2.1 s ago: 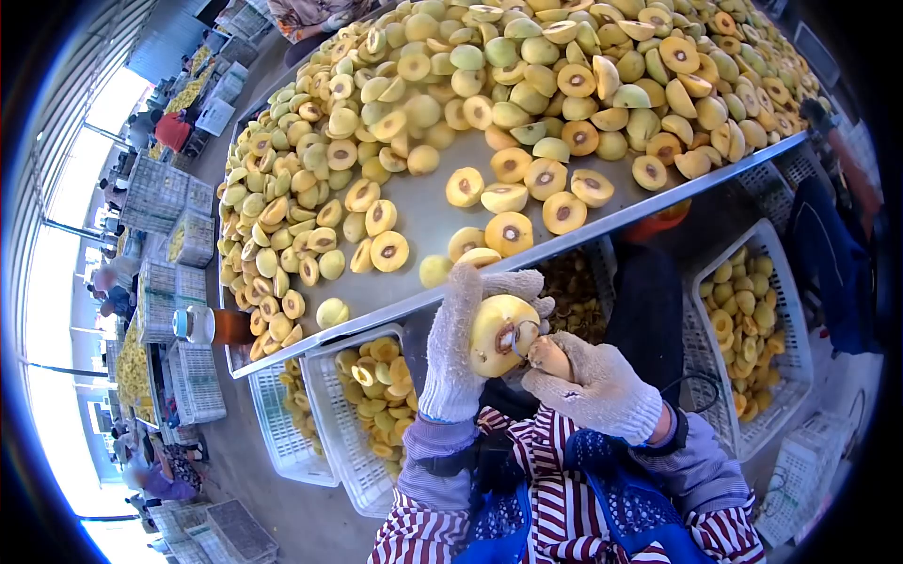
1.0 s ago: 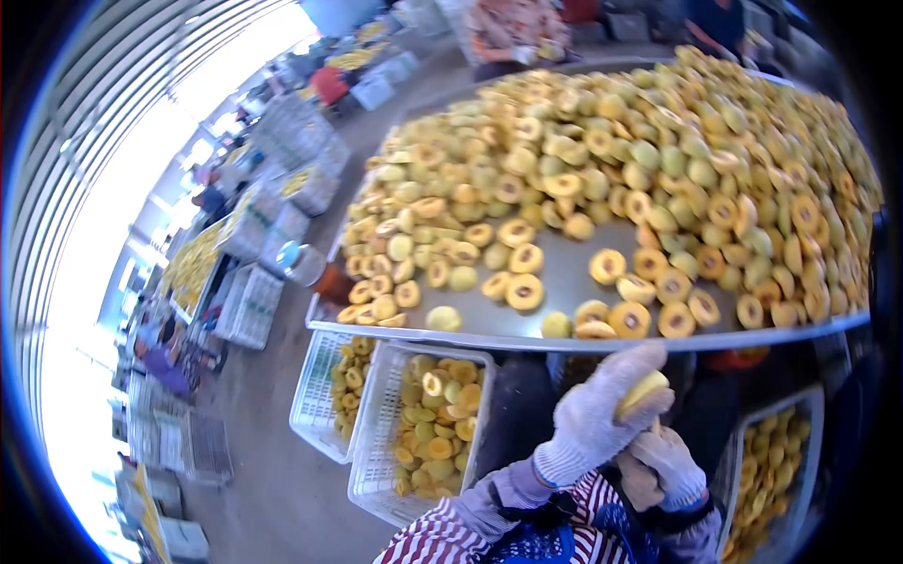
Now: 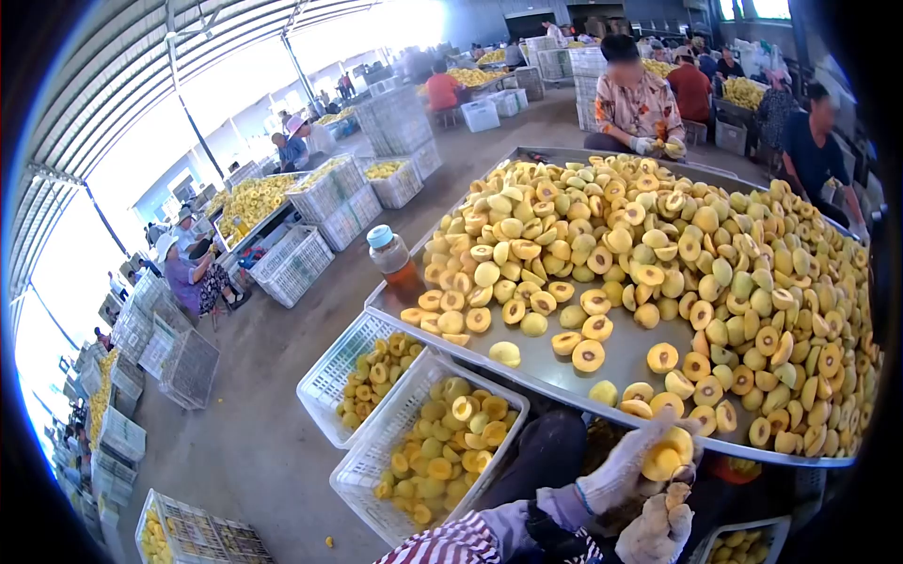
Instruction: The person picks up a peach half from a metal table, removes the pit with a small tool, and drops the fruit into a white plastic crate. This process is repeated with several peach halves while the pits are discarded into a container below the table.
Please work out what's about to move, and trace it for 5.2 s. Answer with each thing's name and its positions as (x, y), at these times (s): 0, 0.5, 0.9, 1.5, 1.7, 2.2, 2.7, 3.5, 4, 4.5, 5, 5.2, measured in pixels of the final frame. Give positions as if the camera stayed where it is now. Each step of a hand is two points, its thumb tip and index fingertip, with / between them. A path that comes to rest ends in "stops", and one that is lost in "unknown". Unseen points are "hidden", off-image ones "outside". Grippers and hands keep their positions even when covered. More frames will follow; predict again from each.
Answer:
pitting tool with wooden handle and metal loop: (676, 493) (661, 475) (678, 467) (710, 452) (699, 453) (652, 477) (659, 480) (659, 488) (681, 487) (686, 492) stops
yellow peach half: (638, 393) (645, 398) (649, 369) (657, 470) (641, 442) (638, 452) (649, 458) (660, 465) (676, 473) (674, 481) (680, 484) (683, 485)
left hand: (665, 412)/(688, 424) (650, 412)/(649, 392) (660, 378)/(660, 361) (672, 468)/(683, 442) (655, 428)/(663, 418) (654, 413)/(670, 412) (670, 427)/(679, 421) (680, 447)/(687, 433) (716, 447)/(715, 454) (715, 464)/(715, 455) (719, 470)/(722, 458) (723, 467)/(720, 462)
right hand: (675, 493)/(664, 504) (655, 489)/(645, 507) (669, 478)/(654, 493) (701, 454)/(696, 451) (678, 466)/(675, 462) (635, 487)/(644, 475) (642, 486)/(643, 479) (645, 491)/(636, 493) (666, 491)/(650, 513) (674, 499)/(656, 525) (684, 497)/(677, 530) (689, 498)/(678, 519)

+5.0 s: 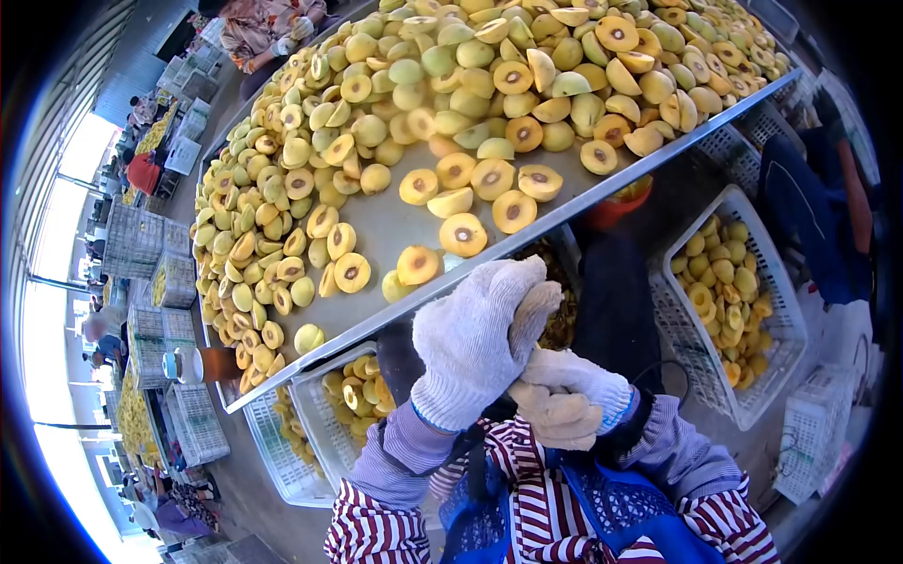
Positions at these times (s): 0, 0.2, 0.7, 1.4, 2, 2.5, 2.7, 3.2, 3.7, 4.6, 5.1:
pitting tool with wooden handle and metal loop: (525, 347) (525, 347) (525, 376) (485, 385) (449, 394) (478, 380) (486, 377) (489, 333) (476, 318) (481, 359) (472, 363)
yellow peach half: (532, 316) (538, 313) (538, 345) (470, 361) (417, 367) (438, 363) (458, 339) hidden hidden hidden hidden
yellow peach half: (418, 265) (418, 265) (418, 265) (418, 265) (418, 265) (418, 265) (418, 265) (418, 265) (423, 281) (459, 320) hidden
left hand: (539, 293)/(532, 269) (538, 288)/(539, 274) (510, 332)/(545, 305) (405, 331)/(477, 304) (358, 336)/(410, 323) (461, 369)/(444, 330) (466, 341)/(456, 303) (431, 286)/(414, 267) (410, 266)/(421, 245) (436, 308)/(455, 287) (378, 312)/(368, 300)
right hand: (526, 358)/(557, 402) (532, 355)/(539, 395) (535, 390)/(537, 424) (496, 405)/(508, 443) (448, 434)/(462, 448) (448, 398)/(454, 393) (467, 393)/(475, 385) (477, 357)/(487, 352) (461, 345)/(476, 328) (466, 393)/(475, 400) (469, 402)/(477, 406)

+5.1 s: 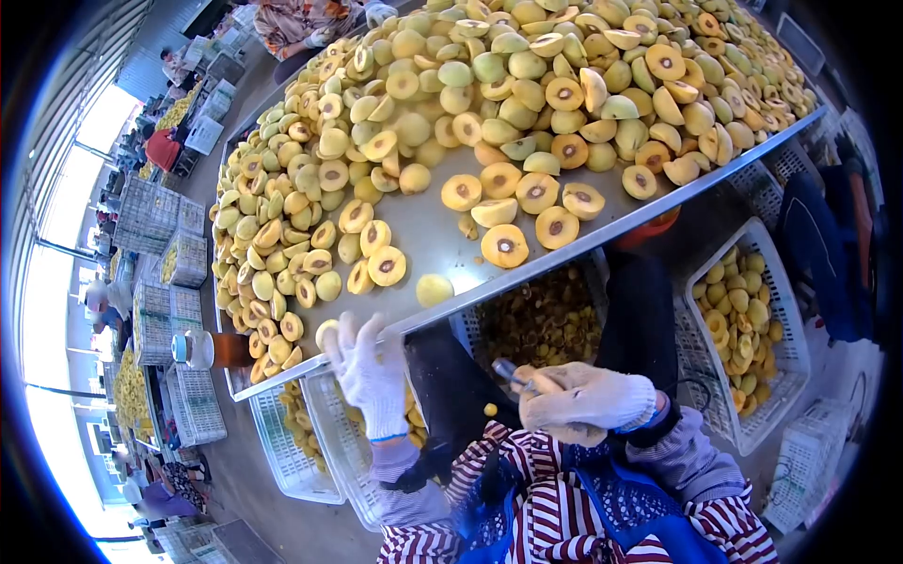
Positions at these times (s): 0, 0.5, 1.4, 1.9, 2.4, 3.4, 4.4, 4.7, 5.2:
pitting tool with wooden handle and metal loop: (525, 376) (550, 336) (542, 348) (555, 367) (557, 395) (558, 349) (554, 368) (566, 364) (566, 370)
yellow peach half: (504, 245) (519, 244) (517, 321) (537, 329) (590, 358) hidden hidden hidden hidden
yellow peach half: (494, 213) (494, 213) (494, 213) (494, 213) (494, 213) (517, 223) (538, 342) (539, 342) (527, 347)
left hand: (423, 318)/(411, 304) (524, 246)/(497, 226) (477, 314)/(505, 275) (536, 324)/(531, 291) (565, 353)/(592, 313) (522, 231)/(488, 211) (503, 339)/(511, 299) (526, 341)/(501, 287) (511, 351)/(515, 306)
right hand: (522, 414)/(524, 418) (537, 361)/(536, 358) (528, 374)/(539, 362) (537, 395)/(544, 410) (569, 403)/(587, 443) (546, 373)/(549, 375) (537, 395)/(546, 380) (550, 391)/(548, 377) (549, 398)/(557, 379)

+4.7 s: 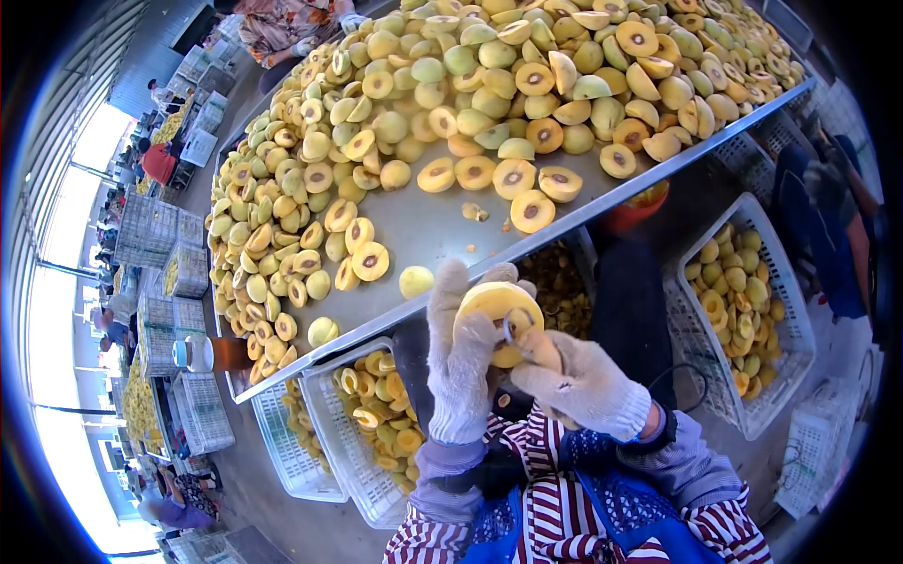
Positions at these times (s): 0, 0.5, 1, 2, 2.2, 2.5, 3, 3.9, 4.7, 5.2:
pitting tool with wooden handle and metal loop: (535, 345) (538, 352) (534, 363) (562, 395) (561, 396) (566, 416) (524, 367) (499, 341) (561, 311) (523, 357)
yellow peach half: (499, 321) (489, 328) (517, 335) (558, 354) (574, 363) (559, 359) hidden hidden hidden hidden
yellow peach half: (370, 261) (370, 261) (370, 261) (370, 261) (370, 261) (370, 261) (370, 261) (461, 308) (499, 343) (484, 331)
left hand: (478, 319)/(462, 269) (466, 331)/(479, 289) (485, 329)/(493, 291) (584, 368)/(583, 317) (549, 371)/(580, 321) (508, 321)/(563, 300) (372, 325)/(357, 308) (416, 290)/(454, 261) (506, 345)/(503, 297) (434, 327)/(471, 284)
right hand: (516, 373)/(519, 360) (519, 381)/(532, 363) (518, 388)/(524, 377) (566, 398)/(594, 441) (567, 408)/(602, 445) (571, 427)/(603, 457) (520, 401)/(532, 416) (480, 368)/(491, 356) (530, 346)/(525, 335) (500, 386)/(510, 370)

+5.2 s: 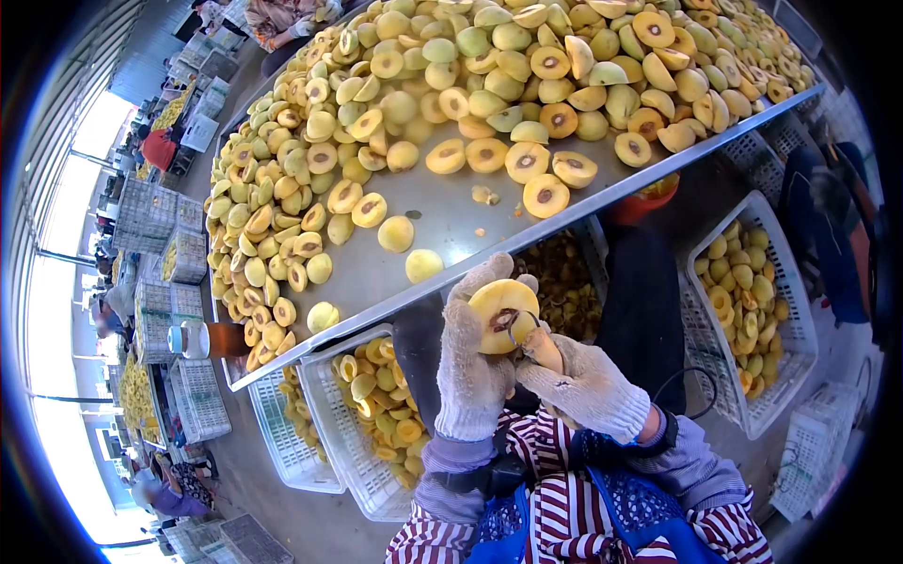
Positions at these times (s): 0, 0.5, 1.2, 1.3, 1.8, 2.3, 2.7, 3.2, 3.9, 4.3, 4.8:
pitting tool with wooden handle and metal loop: (539, 345) (548, 356) (582, 354) (583, 353) (593, 363) (585, 360) (580, 369) (563, 370) (506, 377) (486, 368) (530, 333)
yellow peach half: (504, 316) (531, 327) (581, 316) (584, 314) (587, 324) (600, 326) (592, 332) (581, 336) (504, 338) (483, 324) (409, 334)
left hand: (451, 310)/(488, 266) (510, 344)/(511, 279) (572, 308)/(583, 272) (571, 306)/(584, 270) (610, 315)/(612, 281) (610, 301)/(607, 277) (605, 327)/(616, 295) (549, 315)/(592, 288) (437, 307)/(509, 277) (426, 294)/(477, 267) (361, 322)/(389, 300)
right hand: (516, 376)/(524, 360) (529, 384)/(525, 388) (565, 377)/(581, 409) (565, 366)/(583, 404) (586, 367)/(608, 404) (587, 367)/(594, 405) (582, 375)/(597, 410) (570, 392)/(593, 427) (520, 393)/(543, 434) (493, 389)/(508, 423) (517, 373)/(537, 400)

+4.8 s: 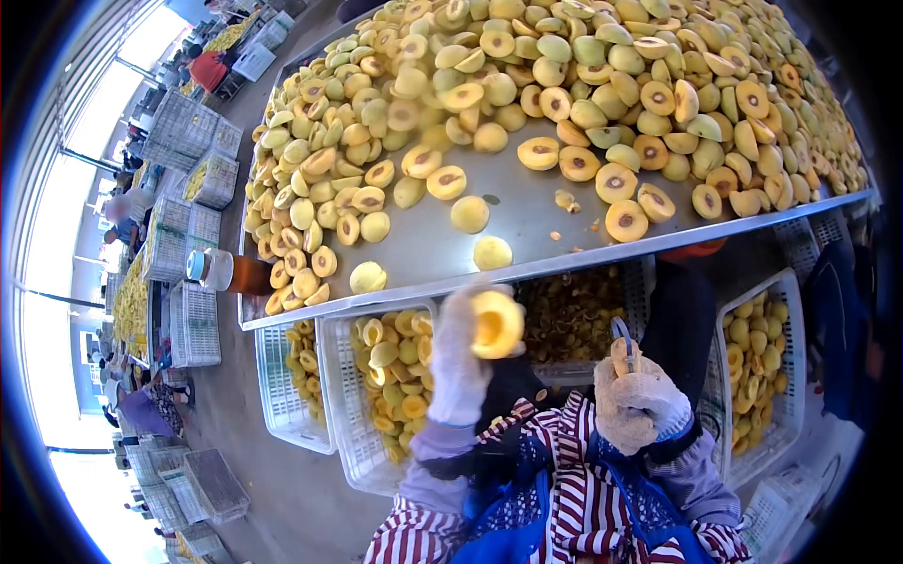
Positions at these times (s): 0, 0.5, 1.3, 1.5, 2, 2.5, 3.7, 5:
pitting tool with wooden handle and metal loop: (624, 352) (596, 322) (559, 334) (564, 338) (581, 356) hidden (615, 376) (600, 347)
yellow peach half: (470, 214) (475, 212) (533, 303) (550, 311) (577, 315) hidden (632, 344) hidden
pale yellow-green peach half: (492, 254) (492, 254) (492, 254) (492, 254) (492, 254) (492, 254) (492, 254) (499, 234)
left hand: (451, 302)/(476, 284) (483, 229)/(466, 206) (485, 274)/(523, 256) (511, 288)/(539, 265) (565, 305)/(576, 282) (615, 325)/(621, 283) (649, 339)/(663, 312) (516, 242)/(493, 221)
right hand: (605, 386)/(614, 413) (583, 347)/(578, 358) (540, 355)/(550, 345) (545, 360)/(557, 341) (556, 377)/(555, 373) (590, 381)/(589, 398) (620, 381)/(622, 418) (582, 368)/(584, 385)

